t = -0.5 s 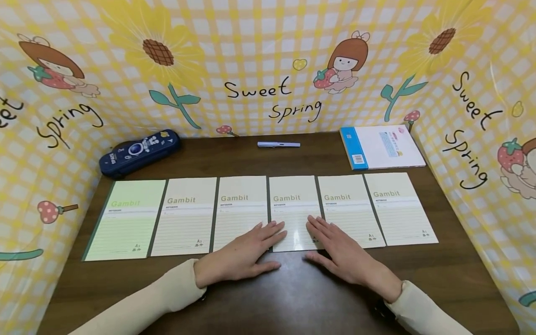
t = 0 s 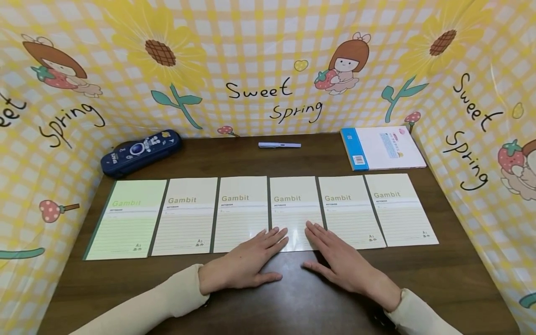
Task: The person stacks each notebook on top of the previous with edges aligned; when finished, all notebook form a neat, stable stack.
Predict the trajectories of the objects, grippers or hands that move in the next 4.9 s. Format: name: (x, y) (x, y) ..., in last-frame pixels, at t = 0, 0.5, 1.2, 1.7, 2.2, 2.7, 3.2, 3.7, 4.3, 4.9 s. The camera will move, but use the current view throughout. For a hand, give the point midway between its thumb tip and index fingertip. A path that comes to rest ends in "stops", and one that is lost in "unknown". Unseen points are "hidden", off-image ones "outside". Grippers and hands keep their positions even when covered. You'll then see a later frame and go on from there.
beige Gambit notebook: (296, 212) (296, 221) (298, 225) (298, 225) (299, 225) (299, 228) (294, 225) (271, 213) (246, 210) (242, 212)
left hand: (277, 255) (277, 267) (264, 252) (257, 248) (254, 243) (262, 245) (257, 242) (235, 234) (211, 231) (206, 233)
right hand: (295, 244) (297, 255) (316, 248) (321, 253) (320, 251) (317, 251) (310, 251) (288, 238) (263, 234) (258, 237)

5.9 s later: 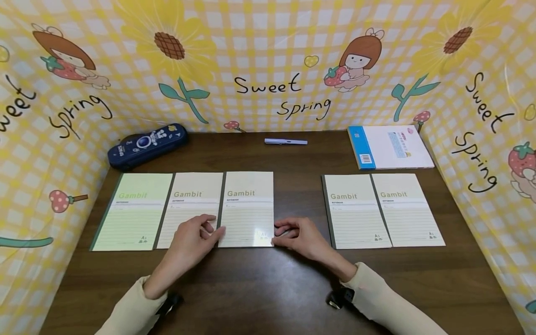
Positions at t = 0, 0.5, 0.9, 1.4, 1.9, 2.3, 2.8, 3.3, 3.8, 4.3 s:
beige Gambit notebook: (355, 210) (355, 210) (355, 210) (355, 210) (354, 210) (353, 210) (343, 210) (330, 211) stops
left hand: (214, 224) (244, 217) (280, 227) (321, 248) (335, 261) (334, 261) (320, 261) (305, 263) (303, 227) (300, 210)
right hand: (265, 232) (292, 227) (321, 228) (351, 232) (354, 241) (354, 242) (341, 245) (328, 248) (337, 235) (347, 221)

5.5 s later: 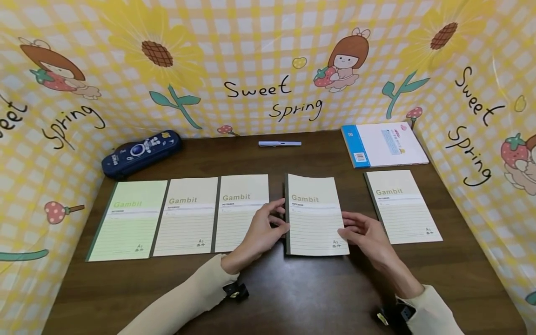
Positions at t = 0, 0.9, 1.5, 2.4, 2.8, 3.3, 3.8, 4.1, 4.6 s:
beige Gambit notebook: (316, 214) (260, 213) (243, 211) stops
left hand: (278, 212) (226, 213) (209, 211) (209, 211) (209, 211) (205, 211) (181, 222) (176, 230) (173, 244)
right hand: (328, 220) (278, 217) (260, 217) (258, 218) (259, 218) (259, 210) (221, 229) (196, 258) (186, 265)

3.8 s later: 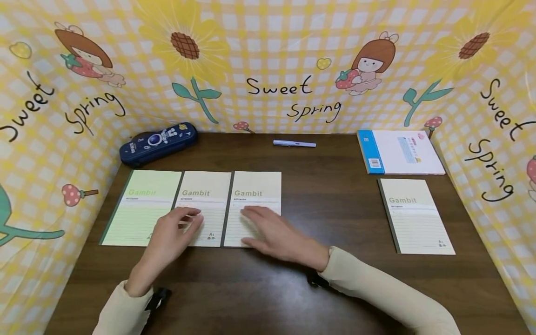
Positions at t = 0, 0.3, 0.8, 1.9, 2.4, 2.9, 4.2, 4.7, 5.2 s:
beige Gambit notebook: (202, 206) (202, 206) (200, 207) (194, 225) (194, 225) (193, 225) (184, 219) (188, 221) (196, 208)
left hand: (195, 215) (189, 222) (186, 236) (177, 253) (155, 245) (152, 247) (143, 245) (144, 244) (152, 232)
right hand: (234, 224) (208, 251) (197, 257) (192, 272) (209, 263) (210, 261) (204, 257) (203, 250) (214, 242)

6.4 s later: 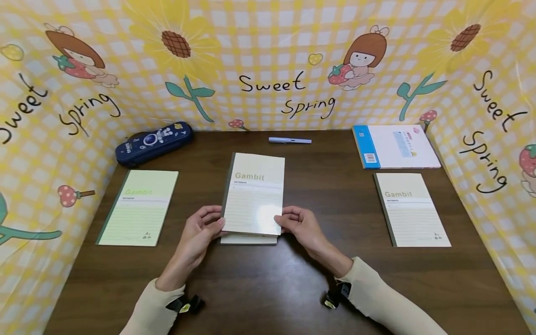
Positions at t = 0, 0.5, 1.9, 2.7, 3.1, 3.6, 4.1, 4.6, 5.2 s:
beige Gambit notebook: (255, 193) (251, 202) stops
light green Gambit notebook: (138, 207) (138, 207) (138, 207) (138, 207) (138, 207) (138, 207) (136, 206) (150, 208) (155, 211)
left hand: (216, 213) (214, 221) (214, 227) (161, 227) (115, 231) (120, 234) (128, 238) (154, 249) (144, 241)
right hand: (268, 216) (265, 220) (264, 224) (222, 264) (186, 274) (146, 253) (139, 256) (160, 255) (166, 238)

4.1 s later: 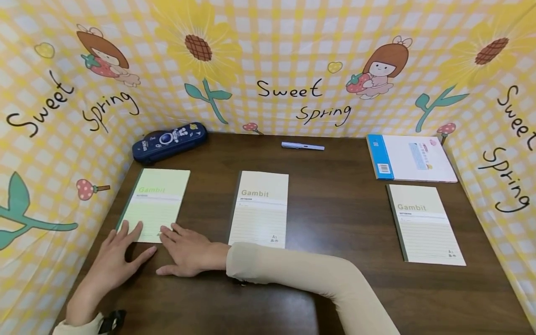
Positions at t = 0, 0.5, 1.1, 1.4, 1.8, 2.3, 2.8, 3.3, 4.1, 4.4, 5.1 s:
light green Gambit notebook: (153, 205) (167, 207) (173, 210) (174, 210) (173, 214) (170, 217) (165, 215) (177, 195) (241, 185) (259, 195) (263, 206)
left hand: (141, 234) (166, 247) (157, 238) (142, 232) (135, 234) (134, 242) (130, 237) (139, 217) (203, 203) (221, 210) (226, 218)
right hand: (151, 252) (171, 252) (178, 237) (187, 223) (191, 219) (190, 224) (189, 222) (203, 206) (260, 203) (274, 215) (277, 228)

